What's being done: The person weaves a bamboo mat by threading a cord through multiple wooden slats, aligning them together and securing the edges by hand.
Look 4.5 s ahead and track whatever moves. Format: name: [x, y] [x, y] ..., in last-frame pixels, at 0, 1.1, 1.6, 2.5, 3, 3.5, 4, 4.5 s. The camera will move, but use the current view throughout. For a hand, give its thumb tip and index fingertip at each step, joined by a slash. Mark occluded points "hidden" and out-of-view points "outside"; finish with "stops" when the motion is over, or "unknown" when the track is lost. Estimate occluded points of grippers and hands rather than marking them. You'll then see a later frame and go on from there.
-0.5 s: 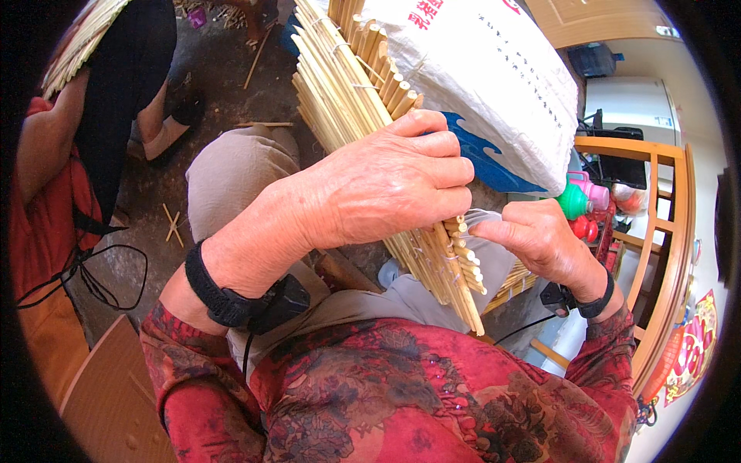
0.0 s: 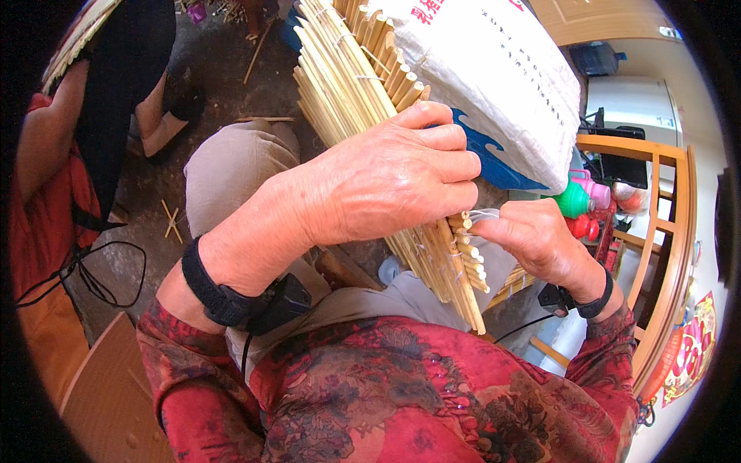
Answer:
woven bamboo slat mat: [357, 110] [418, 187] [419, 195] [402, 90] [395, 91] [399, 96] [394, 94] [388, 93]
thin white cord: [483, 213] [512, 198] [509, 201] [482, 211] [478, 218] [484, 218] [485, 218] [474, 199]
left hand: [437, 212]/[448, 199] [466, 147]/[514, 124] [461, 153]/[511, 129] [441, 195]/[484, 167] [440, 197]/[482, 171] [444, 198]/[484, 172] [445, 197]/[485, 171] [424, 214]/[464, 186]
right hand: [495, 240]/[479, 231] [511, 206]/[509, 201] [510, 209]/[510, 203] [491, 223]/[485, 213] [490, 228]/[483, 219] [491, 228]/[486, 218] stops

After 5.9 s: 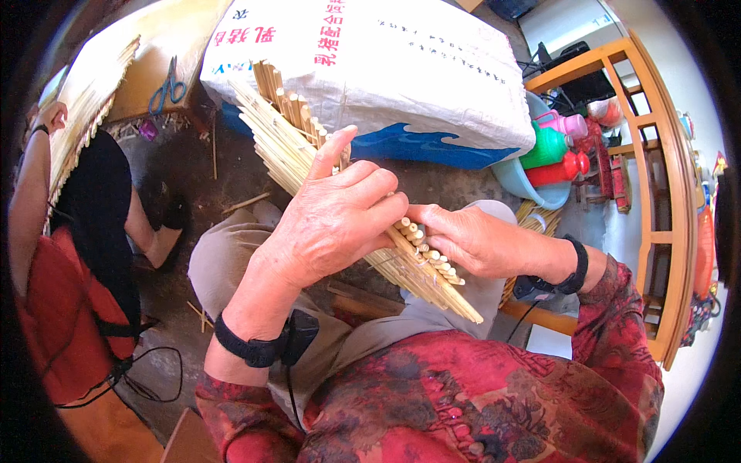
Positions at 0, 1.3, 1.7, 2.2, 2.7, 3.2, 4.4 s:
woven bamboo slat mat: [299, 162] [499, 188] [456, 173] [450, 171] [457, 189] [453, 187] [460, 194]
thin white cord: hidden hidden [488, 211] [459, 240] [457, 196] [508, 211] [481, 214]
left hand: [382, 236]/[398, 209] [476, 204]/[474, 195] [447, 164]/[447, 140] [440, 159]/[441, 134] [447, 172]/[452, 147] [453, 177]/[449, 152] [437, 144]/[433, 121]
right hand: [428, 249]/[407, 212] [473, 208]/[467, 200] [496, 277]/[496, 279] [510, 322]/[513, 323] [450, 232]/[446, 227] [495, 253]/[487, 256] [566, 286]/[564, 285]

